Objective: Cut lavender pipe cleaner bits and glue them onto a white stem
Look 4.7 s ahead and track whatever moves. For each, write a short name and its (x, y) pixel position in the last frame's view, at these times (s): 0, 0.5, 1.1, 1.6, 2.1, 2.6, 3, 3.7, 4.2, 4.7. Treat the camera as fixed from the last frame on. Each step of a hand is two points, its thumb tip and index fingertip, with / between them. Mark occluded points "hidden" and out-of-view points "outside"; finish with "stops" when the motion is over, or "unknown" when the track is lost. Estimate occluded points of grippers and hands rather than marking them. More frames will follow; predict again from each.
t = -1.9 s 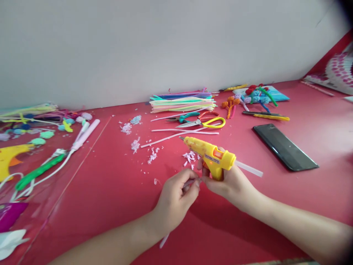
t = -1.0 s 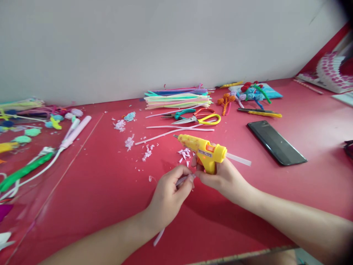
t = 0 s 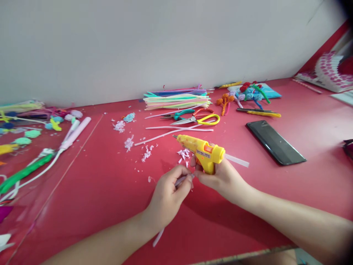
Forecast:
yellow hot glue gun: (204, 150) (214, 143) (216, 150) (210, 155) (208, 155) (208, 155) (209, 155) (209, 147) (188, 175) (197, 190)
pale pipe cleaner stem with lavender tip: (180, 181) (165, 207) (151, 205) (147, 209) (146, 211) (146, 211) (146, 212) (145, 208) (166, 153) (170, 157)
left hand: (191, 176)/(191, 184) (189, 168)/(192, 172) (168, 153)/(171, 162) (167, 154)/(171, 163) (167, 154)/(170, 165) (167, 154)/(169, 165) (167, 155)/(171, 164) (164, 152)/(170, 159) (166, 155)/(166, 163) (170, 158)/(171, 167)
right hand: (197, 175)/(194, 166) (204, 159)/(201, 152) (212, 156)/(207, 163) (209, 159)/(213, 175) (210, 160)/(219, 177) (210, 159)/(219, 176) (210, 159)/(220, 176) (206, 157)/(207, 161) (192, 186)/(213, 193) (211, 154)/(212, 157)

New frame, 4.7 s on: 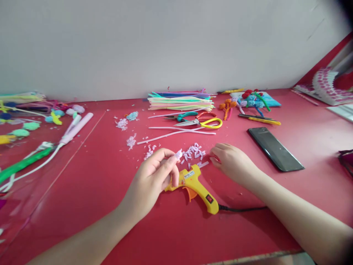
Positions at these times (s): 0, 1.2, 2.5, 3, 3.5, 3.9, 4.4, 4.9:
pale pipe cleaner stem with lavender tip: (177, 156) (192, 173) (194, 176) (184, 184) (193, 178) (187, 171) (166, 157) (161, 156)
left hand: (177, 157)/(177, 166) (194, 171)/(195, 181) (195, 177)/(199, 186) (200, 182)/(199, 188) (196, 178)/(196, 190) (188, 171)/(188, 184) (168, 159)/(166, 169) (162, 159)/(160, 169)
right hand: (214, 157)/(215, 160) (205, 172)/(203, 170) (203, 172)/(205, 172) (203, 176)/(207, 177) (203, 177)/(206, 180) (209, 158)/(210, 162) (188, 161)/(183, 162) (199, 197)/(197, 185)

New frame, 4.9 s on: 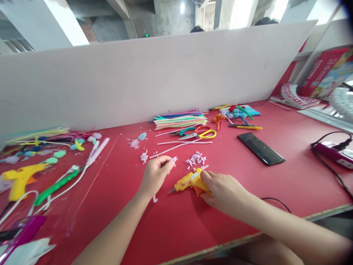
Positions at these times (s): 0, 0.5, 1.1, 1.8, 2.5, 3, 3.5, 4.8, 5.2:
yellow hot glue gun: (194, 180) (214, 142) (217, 145) stops
pale pipe cleaner stem with lavender tip: (173, 160) (177, 156) (189, 166) (179, 185) (181, 186) (178, 185) (193, 200) (181, 199) (182, 197)
left hand: (174, 162)/(173, 170) (178, 158)/(179, 164) (189, 167)/(189, 176) (178, 159)/(180, 165) (181, 159)/(181, 165) (180, 159)/(181, 163) (191, 165)/(191, 173) (192, 170)/(192, 178) (195, 167)/(196, 171)
right hand: (205, 191)/(203, 182) (223, 150)/(222, 145) (196, 163)/(196, 164) (192, 188)/(186, 177) (188, 199)/(182, 202) (188, 207)/(180, 207) (187, 195)/(184, 198) (197, 168)/(199, 169) (198, 164)/(199, 166)

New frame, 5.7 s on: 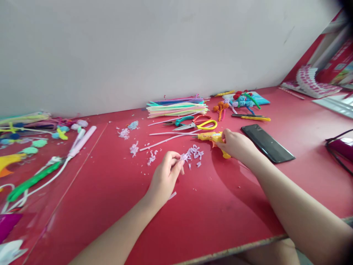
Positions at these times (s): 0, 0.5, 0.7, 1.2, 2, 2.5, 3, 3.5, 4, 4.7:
yellow hot glue gun: (217, 138) (214, 132) (214, 128) (214, 149) (213, 151) (214, 151) (214, 151) (214, 151) (214, 152) (199, 178)
pale pipe cleaner stem with lavender tip: (172, 196) (169, 198) (177, 155) (176, 154) (177, 154) (177, 153) (177, 153) (177, 153) (177, 154) (170, 148)
left hand: (183, 161)/(182, 163) (180, 161)/(179, 166) (177, 158)/(179, 168) (176, 154)/(179, 162) (176, 155)/(178, 166) (176, 155)/(178, 166) (175, 156)/(178, 167) (176, 156)/(177, 167) (176, 156)/(178, 166) (168, 151)/(173, 159)
right hand: (219, 142)/(225, 139) (217, 137)/(218, 140) (215, 142)/(215, 141) (211, 154)/(210, 163) (209, 156)/(217, 171) (208, 155)/(219, 171) (208, 155)/(221, 172) (208, 156)/(220, 172) (207, 157)/(218, 169) (201, 185)/(223, 192)

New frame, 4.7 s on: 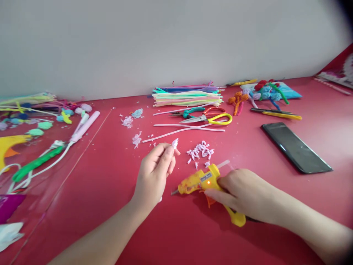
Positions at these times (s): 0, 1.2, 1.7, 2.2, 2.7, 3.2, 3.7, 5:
yellow hot glue gun: (206, 181) (198, 194) stops
pale pipe cleaner stem with lavender tip: (174, 144) (181, 153) (185, 157) (189, 158) (188, 162) (181, 165) (180, 165) (185, 163)
small lavender pipe cleaner bit: hidden (189, 152) (192, 154) (193, 158) stops
left hand: (172, 148)/(178, 158) (181, 155)/(185, 164) (185, 157)/(187, 165) (188, 159)/(189, 170) (193, 162)/(195, 166) (191, 161)/(194, 163) (190, 162)/(193, 162) (192, 165)/(194, 165)
right hand: (208, 191)/(234, 202) (197, 154)/(191, 152) (200, 158)/(197, 160) (197, 159)/(200, 154) (201, 159)/(202, 156) (198, 162)/(199, 157) (197, 161)/(195, 164) (200, 163)/(197, 165)

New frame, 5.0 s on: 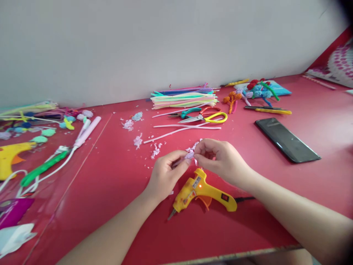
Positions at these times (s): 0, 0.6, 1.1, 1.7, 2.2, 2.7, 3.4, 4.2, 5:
yellow hot glue gun: (198, 188) (198, 188) (198, 188) (198, 188) (198, 188) (196, 186) (208, 155) (221, 146) (220, 148)
pale pipe cleaner stem with lavender tip: (184, 158) (185, 158) (185, 159) (179, 163) (179, 163) (162, 187) (162, 176) (167, 180) (167, 182)
left hand: (190, 160)/(193, 160) (190, 159)/(194, 160) (191, 159)/(194, 162) (190, 159)/(194, 159) (190, 159)/(195, 159) (179, 148)/(185, 158) (169, 143)/(172, 151) (177, 151)/(180, 161) (177, 152)/(182, 160)
right hand: (198, 158)/(196, 159) (198, 158)/(196, 159) (196, 158)/(197, 159) (197, 158)/(197, 160) (196, 158)/(197, 160) (201, 186)/(211, 179) (220, 160)/(222, 159) (214, 152)/(216, 164) (213, 155)/(219, 165)

